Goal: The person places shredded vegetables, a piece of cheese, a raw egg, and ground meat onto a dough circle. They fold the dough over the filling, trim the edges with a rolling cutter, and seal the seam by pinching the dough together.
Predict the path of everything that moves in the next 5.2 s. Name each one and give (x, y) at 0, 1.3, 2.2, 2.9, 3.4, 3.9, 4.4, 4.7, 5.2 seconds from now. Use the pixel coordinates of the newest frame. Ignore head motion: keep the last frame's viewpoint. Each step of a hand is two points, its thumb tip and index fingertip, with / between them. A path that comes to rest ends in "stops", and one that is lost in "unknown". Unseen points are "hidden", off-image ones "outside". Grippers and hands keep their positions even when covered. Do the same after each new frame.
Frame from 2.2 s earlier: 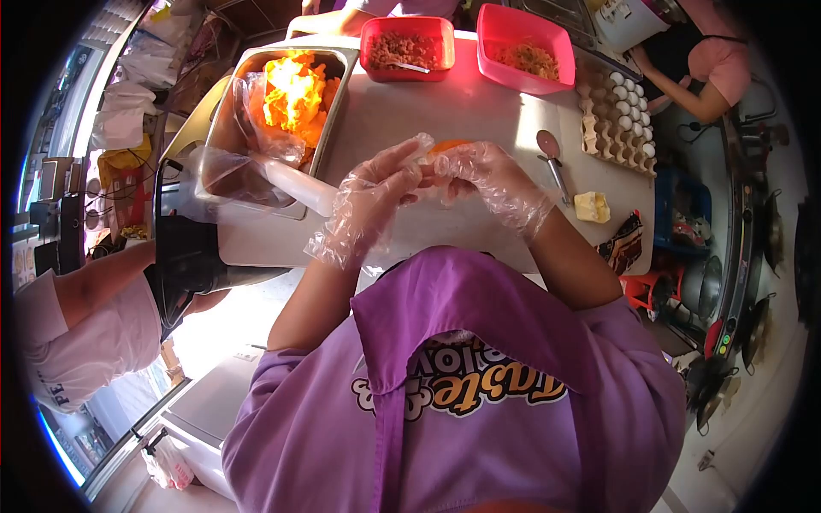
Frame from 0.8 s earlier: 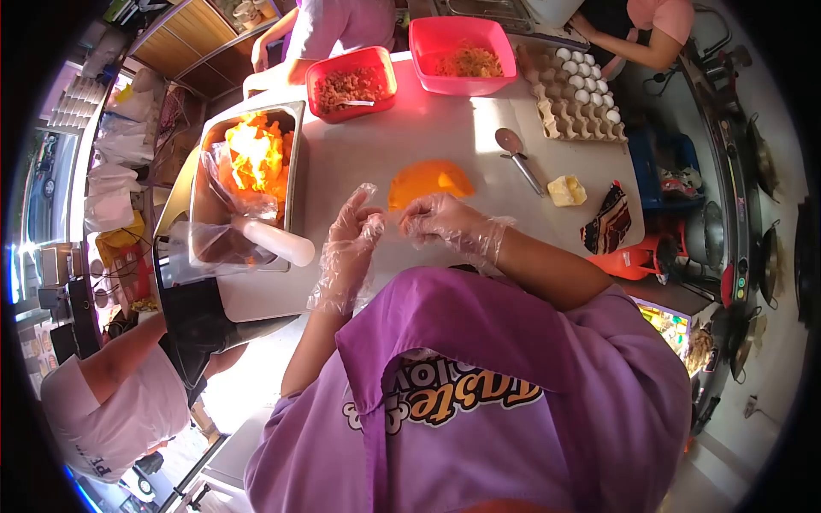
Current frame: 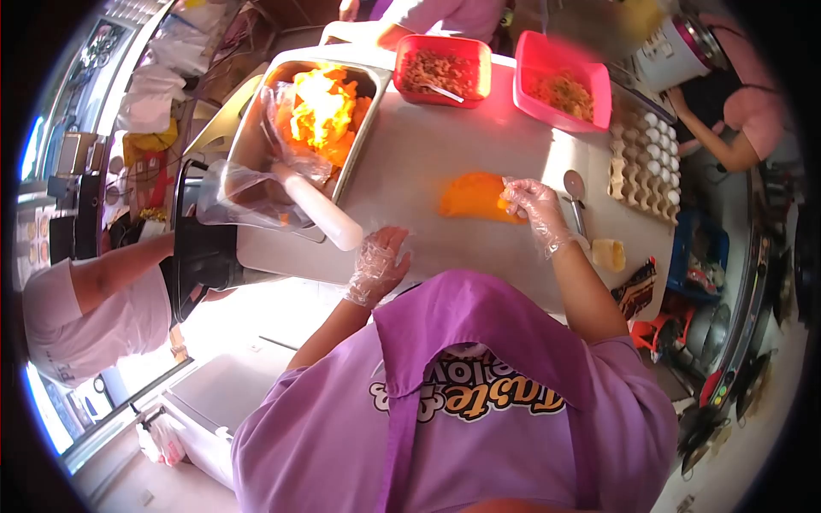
left hand: (405, 254)/(403, 230) (390, 266)/(386, 248) (392, 266)/(388, 240) (392, 267)/(389, 240) (394, 267)/(390, 239) (393, 264)/(391, 243) (393, 263)/(389, 244) (381, 281)/(391, 263) (322, 104)/(313, 77)
right hand: (510, 191)/(508, 187) (307, 78)/(304, 80) (311, 91)/(287, 77) (314, 72)/(312, 71) (326, 110)/(318, 101) (336, 105)/(331, 97) (350, 77)/(351, 67) (342, 87)/(347, 80) (339, 80)/(346, 76)

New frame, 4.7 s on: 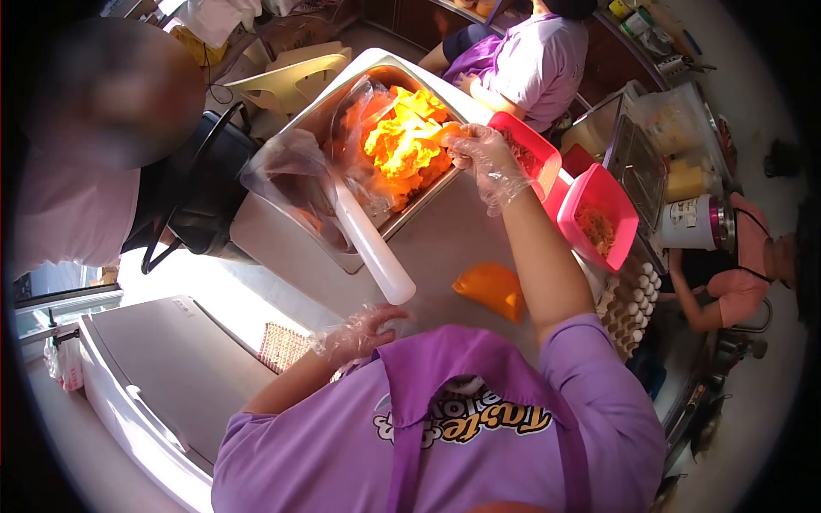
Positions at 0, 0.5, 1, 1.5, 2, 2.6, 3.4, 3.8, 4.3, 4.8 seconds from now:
orange dough piece: (448, 132) (456, 131) (493, 148) (518, 236) (525, 281) (512, 286) (509, 293) (512, 290) (512, 301) (506, 302)
left hand: (392, 333)/(406, 319) (429, 144)/(436, 111) (457, 180)/(456, 137) (509, 246)/(509, 243) (498, 279)/(503, 254) (512, 303)/(508, 268) (502, 289)/(505, 265) (511, 308)/(516, 277) (506, 301)/(513, 273) (507, 306)/(519, 282)
right hand: (450, 137)/(455, 130) (454, 130)/(457, 128) (503, 150)/(491, 140) (580, 250)/(557, 230) (542, 293)/(531, 280) (516, 296)/(506, 291) (517, 300)/(507, 290) (515, 302)/(509, 292) (520, 310)/(511, 301) (520, 309)/(509, 300)

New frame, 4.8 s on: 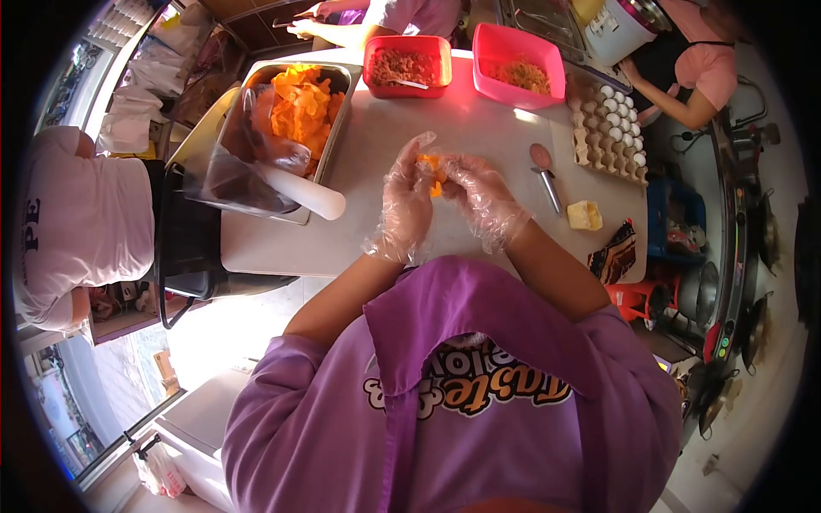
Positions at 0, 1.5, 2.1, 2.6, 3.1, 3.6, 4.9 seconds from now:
orange dough piece: (430, 164) (392, 198) (398, 195) (398, 198) (401, 197) (424, 160) (437, 143)
left hand: (430, 166)/(429, 140) (388, 191)/(390, 183) (392, 188)/(395, 181) (391, 189)/(395, 183) (392, 188)/(396, 181) (411, 155)/(414, 147) (434, 148)/(441, 143)
right hand: (447, 162)/(435, 162) (486, 159)/(481, 154) (488, 151)/(478, 146) (489, 166)/(475, 158) (499, 169)/(482, 159) (476, 150)/(467, 135) (441, 153)/(437, 149)

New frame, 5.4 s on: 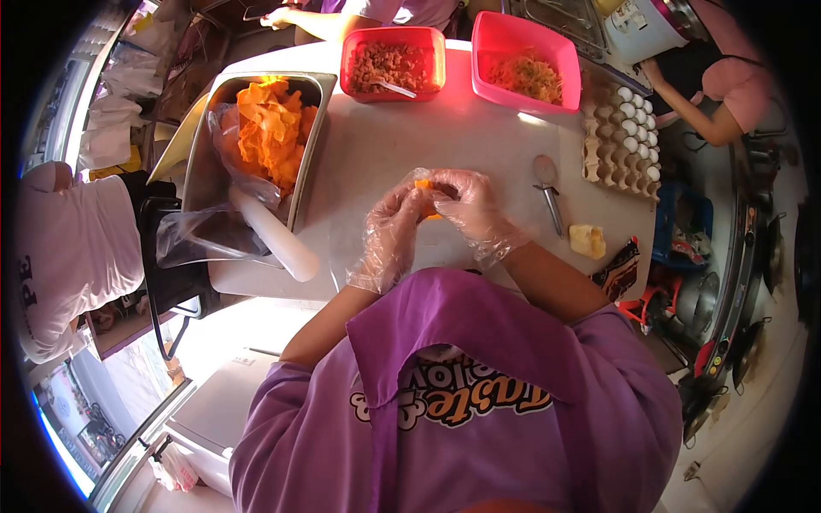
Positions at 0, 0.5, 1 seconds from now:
orange dough piece: (423, 186) (419, 185) (382, 203)
left hand: (415, 190)/(422, 181) (414, 188)/(417, 188) (374, 192)/(381, 193)
right hand: (430, 194)/(423, 180) (424, 190)/(420, 185) (494, 162)/(490, 157)

